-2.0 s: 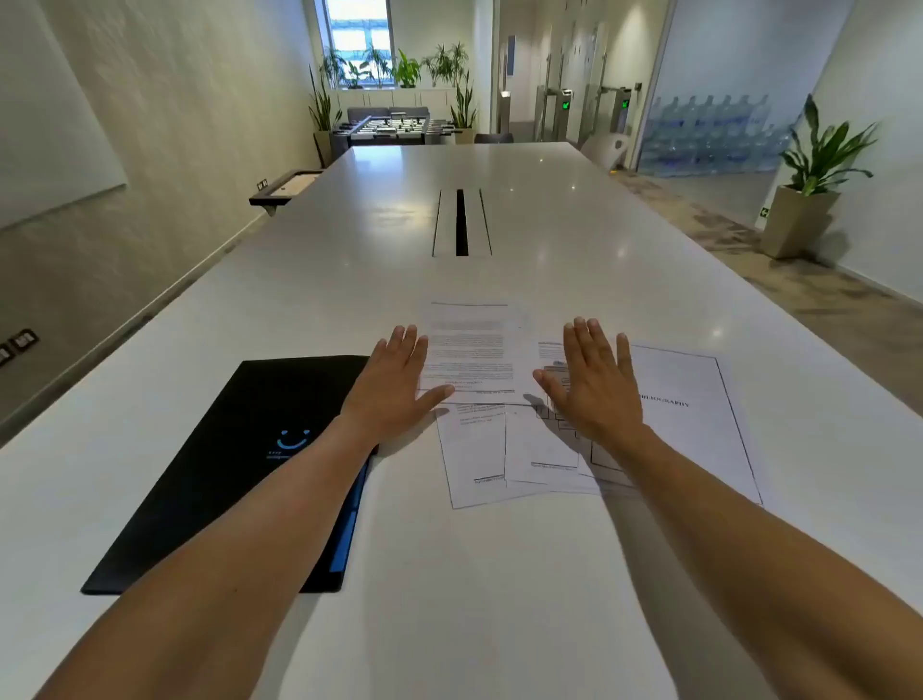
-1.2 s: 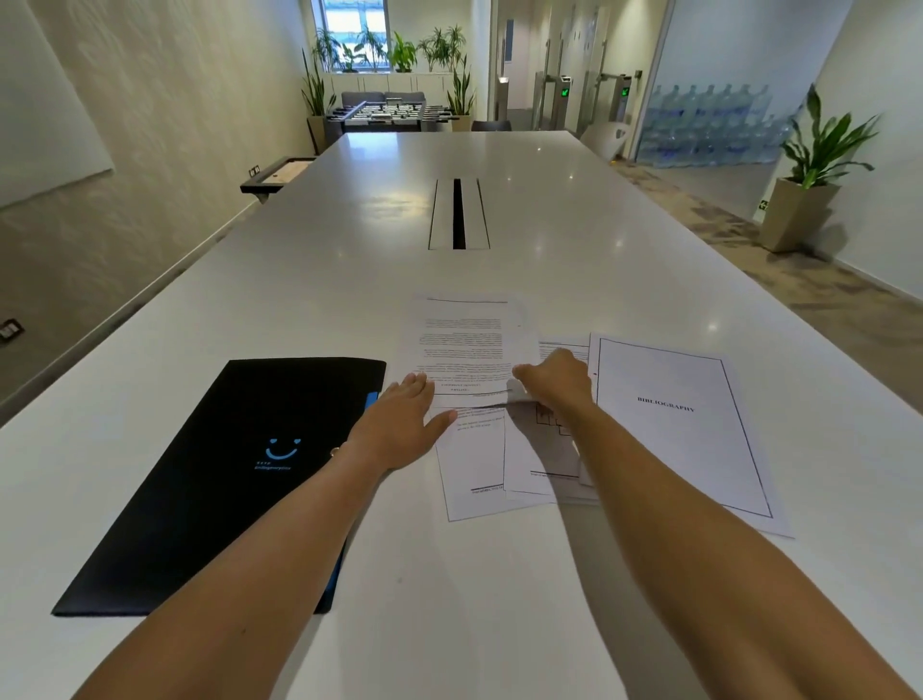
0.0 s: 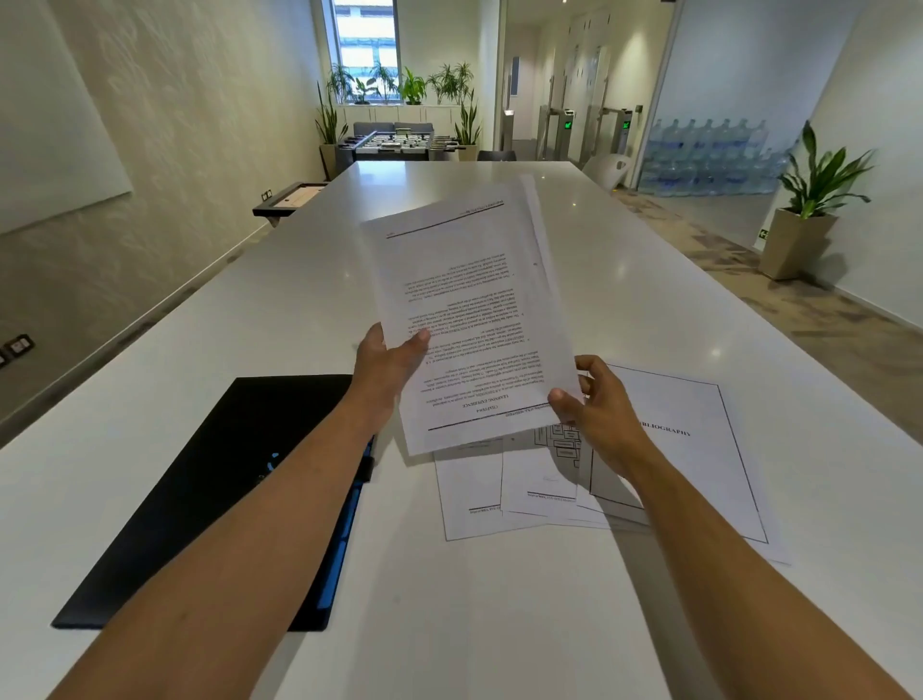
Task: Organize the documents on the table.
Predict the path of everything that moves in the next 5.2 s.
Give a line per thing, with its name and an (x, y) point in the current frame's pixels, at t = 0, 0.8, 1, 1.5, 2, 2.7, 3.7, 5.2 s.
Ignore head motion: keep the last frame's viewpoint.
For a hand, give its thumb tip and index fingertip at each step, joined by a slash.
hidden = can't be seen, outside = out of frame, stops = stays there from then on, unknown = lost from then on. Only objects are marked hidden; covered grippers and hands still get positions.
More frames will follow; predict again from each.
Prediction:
stack of printed documents: (469, 320) (504, 346) (516, 318) (513, 333) (579, 400) (571, 437) (569, 436) (539, 436)
printed text sheet: (473, 483) (473, 483) (473, 483) (473, 483) (482, 453) (481, 452) (485, 437) (486, 515)
left hand: (430, 334)/(418, 325) (456, 355)/(450, 330) (451, 332)/(438, 304) (450, 349)/(439, 328) (475, 427)/(430, 401) (480, 434)/(430, 391) (480, 425)/(448, 390) (477, 396)/(470, 389)
right hand: (549, 388)/(562, 369) (552, 360)/(561, 345) (561, 339)/(580, 314) (557, 354)/(565, 330) (618, 396)/(625, 378) (617, 435)/(621, 418) (620, 433)/(625, 416) (586, 436)/(594, 415)

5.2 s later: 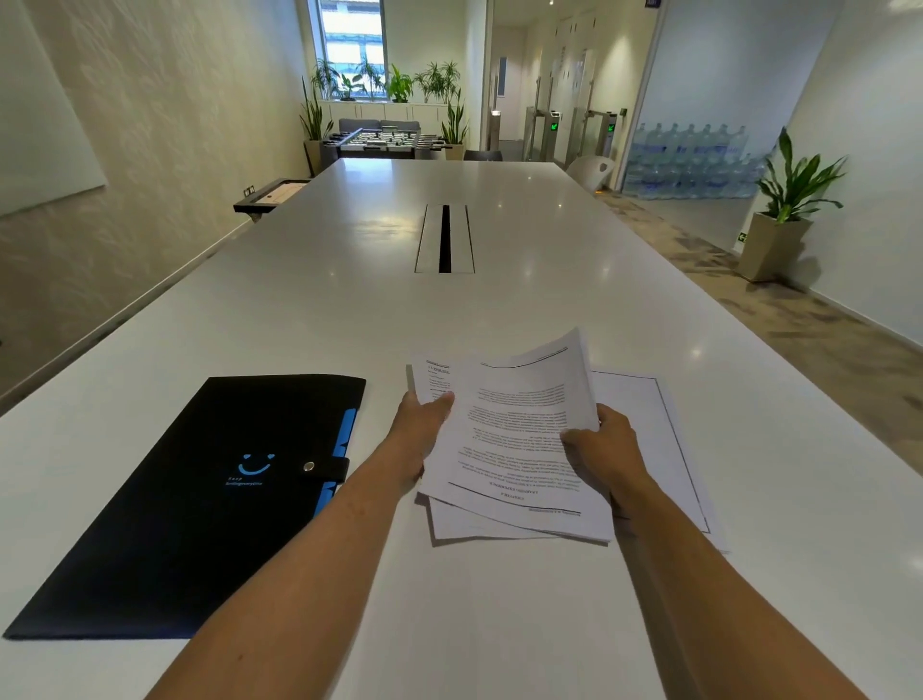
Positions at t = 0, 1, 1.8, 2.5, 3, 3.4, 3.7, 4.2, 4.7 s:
stack of printed documents: (516, 436) (515, 440) (508, 406) (495, 337) (497, 340) (501, 339) (502, 331) (506, 340) (486, 294)
bordered bibliography title sheet: (649, 440) (610, 429) hidden hidden hidden hidden hidden hidden hidden
left hand: (455, 396)/(448, 389) (470, 418)/(453, 393) (481, 409)/(456, 363) (450, 323)/(405, 271) (433, 320)/(406, 288) (438, 328)/(426, 304) (431, 314)/(430, 303) (447, 343)/(433, 324) (430, 306)/(416, 287)
right hand: (563, 436)/(570, 415) (590, 414)/(628, 421) (571, 407)/(586, 390) (558, 348)/(584, 309) (568, 355)/(577, 323) (557, 350)/(567, 322) (566, 342)/(570, 321) (563, 361)/(570, 343) (579, 373)/(633, 353)

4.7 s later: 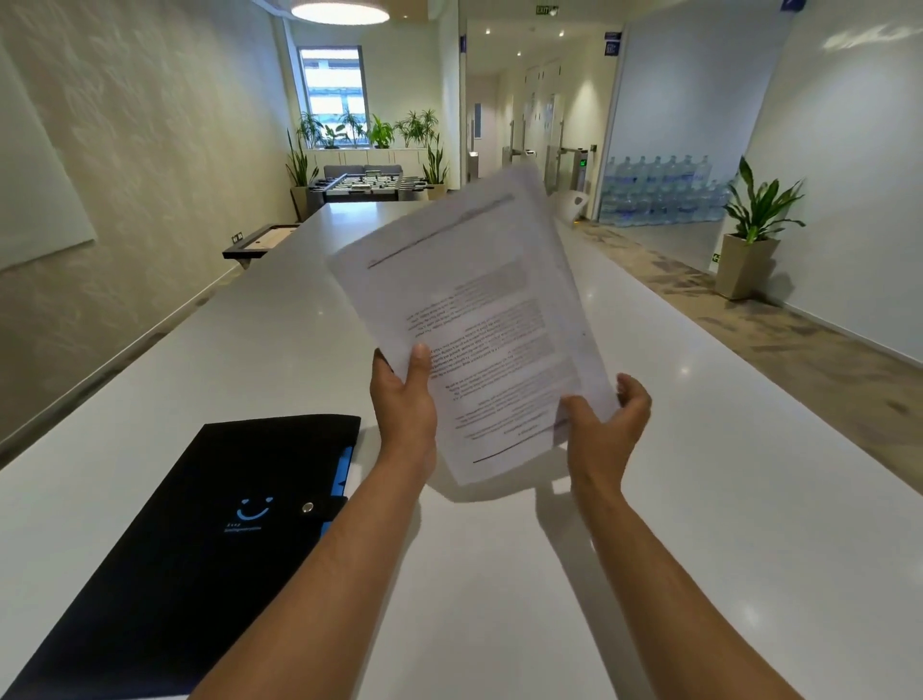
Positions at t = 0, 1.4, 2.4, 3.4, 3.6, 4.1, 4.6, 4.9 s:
stack of printed documents: (473, 329) (515, 406) (513, 426) (476, 409) (458, 406) (478, 390) (472, 397) (474, 396)
left hand: (421, 343)/(407, 326) (405, 383)/(393, 363) (413, 423)/(402, 400) (427, 420)/(428, 405) (407, 401)/(391, 385) (417, 362)/(421, 346) (406, 395)/(400, 380) (405, 391)/(404, 382)
right hand: (566, 398)/(615, 377) (602, 408)/(618, 374) (603, 420)/(602, 398) (550, 451)/(551, 426) (526, 461)/(532, 433) (540, 387)/(555, 362) (538, 412)/(546, 386) (546, 404)/(548, 391)

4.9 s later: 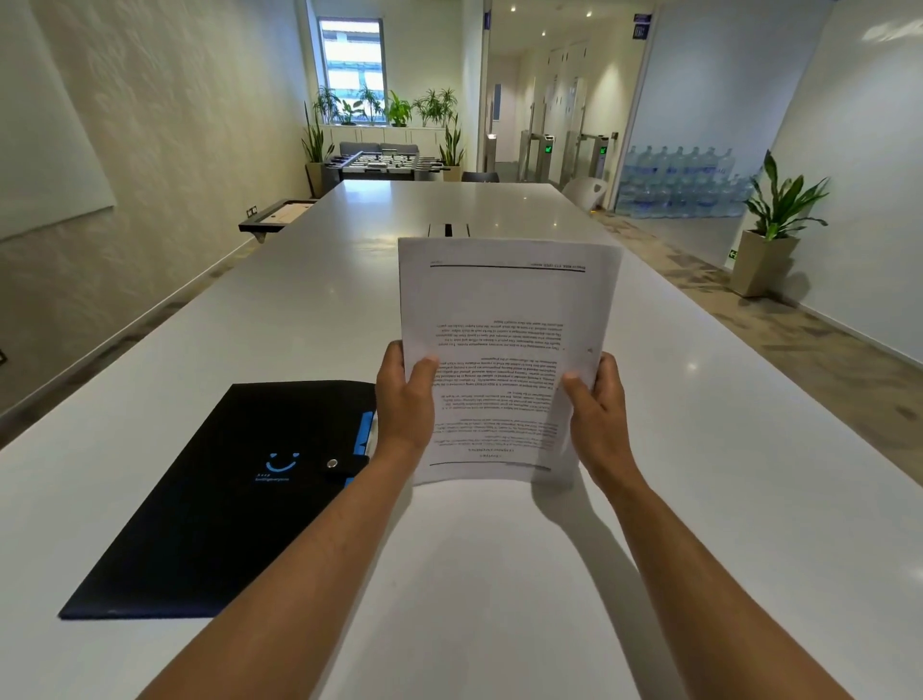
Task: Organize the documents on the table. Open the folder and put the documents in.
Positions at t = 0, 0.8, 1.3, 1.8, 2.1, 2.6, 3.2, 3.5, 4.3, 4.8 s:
black folder with blue smiley: (242, 483) (242, 483) (242, 483) (242, 483) (242, 483) (242, 483) (242, 483) (242, 483) (242, 483) (262, 470)
stack of printed documents: (499, 362) (531, 466) stops
left hand: (431, 356)/(431, 348) (472, 426)/(470, 425) (476, 435)/(452, 417) (336, 432)/(338, 412) (316, 458)/(315, 431) (348, 449)/(349, 424) (363, 439)/(359, 418) (359, 444)/(357, 418) (394, 451)/(361, 415) (380, 437)/(378, 442)
right hand: (565, 375)/(567, 363) (593, 443)/(584, 433) (581, 456)/(600, 439) (425, 417)/(432, 414) (338, 458)/(356, 454) (377, 454)/(385, 450) (376, 444)/(385, 436) (375, 447)/(378, 434) (408, 398)/(413, 412) (377, 421)/(400, 407)

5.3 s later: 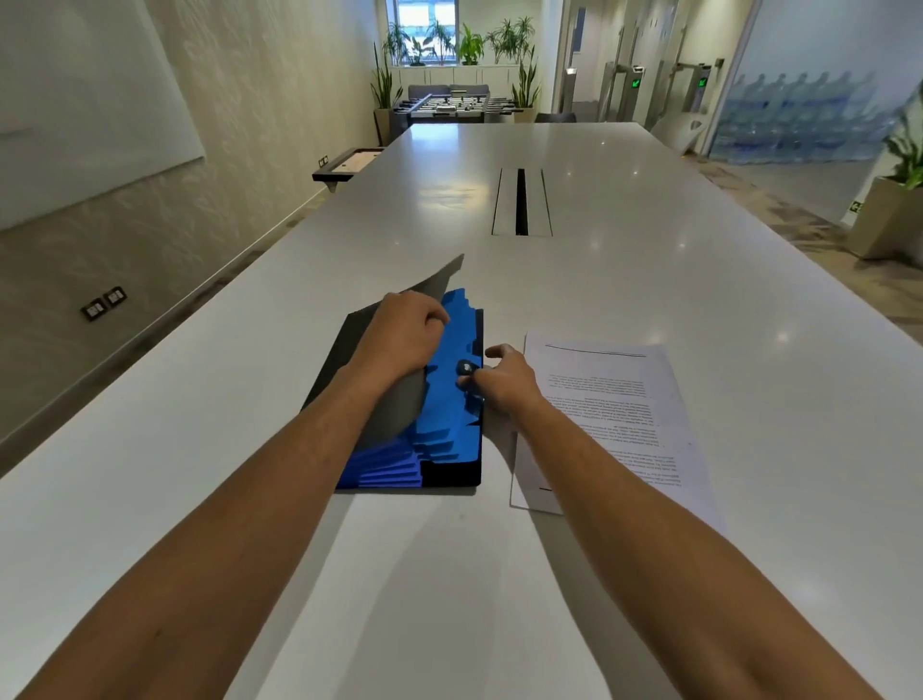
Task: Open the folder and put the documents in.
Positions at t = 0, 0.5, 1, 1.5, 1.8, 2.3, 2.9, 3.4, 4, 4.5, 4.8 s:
black folder with blue smiley: (389, 387) (395, 373) (421, 368) (436, 372) (441, 380) (443, 393) (444, 391) (438, 395) stops
stack of printed documents: (606, 421) (606, 421) (606, 421) (606, 421) (606, 421) (606, 421) (607, 424) (607, 426) (602, 422) (607, 423) (638, 377)
left hand: (430, 310)/(444, 311) (427, 302)/(435, 307) (473, 368)/(444, 302) (457, 340)/(477, 300) (465, 348)/(461, 361) (530, 419)/(486, 396) (527, 427)/(487, 394) (527, 428)/(487, 397) (527, 426)/(488, 396) (527, 427)/(488, 395) (493, 391)/(478, 393)
right hand: (458, 377)/(482, 353) (479, 344)/(478, 327) (490, 339)/(490, 330) (504, 347)/(504, 335) (510, 357)/(510, 339) (616, 380)/(630, 354) (627, 421)/(673, 408) (645, 419)/(681, 417) (627, 406)/(670, 391) (661, 408)/(661, 400) (701, 349)/(706, 339)

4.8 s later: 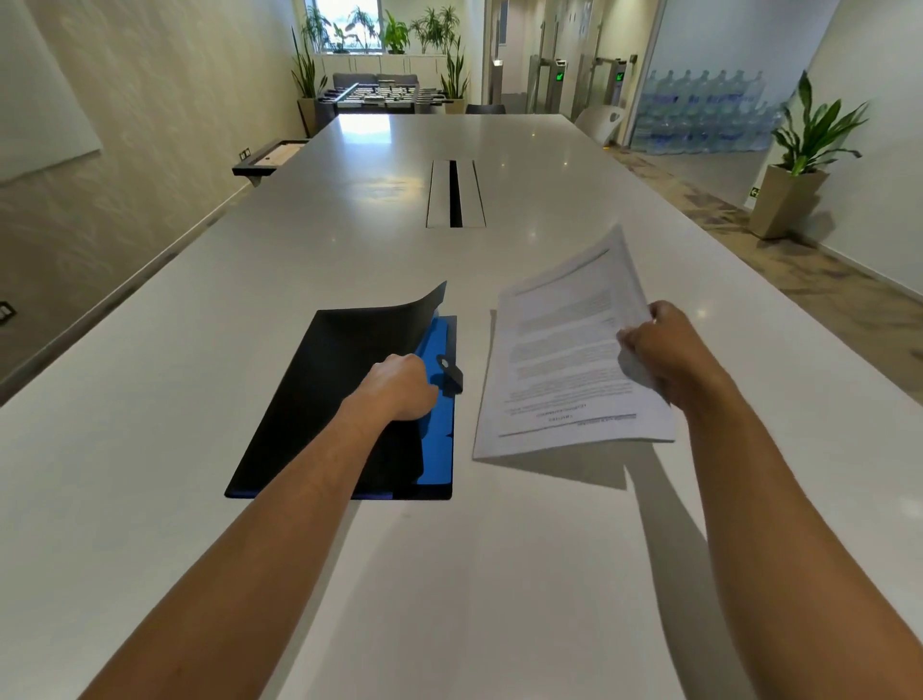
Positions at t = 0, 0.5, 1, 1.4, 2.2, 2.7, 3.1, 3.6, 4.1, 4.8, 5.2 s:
black folder with blue smiley: (355, 394) (352, 389) (379, 389) (400, 389) (415, 396) (415, 393) (413, 394) (412, 395) (414, 395) (452, 345) (466, 290)
stack of printed documents: (570, 361) (488, 354) (465, 379) (468, 324) hidden hidden hidden hidden hidden hidden hidden
left hand: (433, 385)/(418, 389) (418, 367)/(417, 373) (451, 377)/(442, 359) (469, 362)/(455, 350) (509, 401)/(489, 365) (495, 402)/(478, 374) (489, 403)/(480, 372) (489, 401)/(481, 377) (393, 371)/(361, 355) (385, 341)/(375, 319) (412, 291)/(408, 273)
right hand: (624, 330)/(629, 320) (537, 319)/(545, 306) (470, 364)/(478, 345) (455, 359)/(465, 355) (521, 375)/(542, 351) (490, 382)/(495, 374) (490, 385)/(483, 376) (487, 399)/(483, 382) (492, 394)/(509, 382) (515, 352)/(527, 340) (518, 291)/(530, 285)

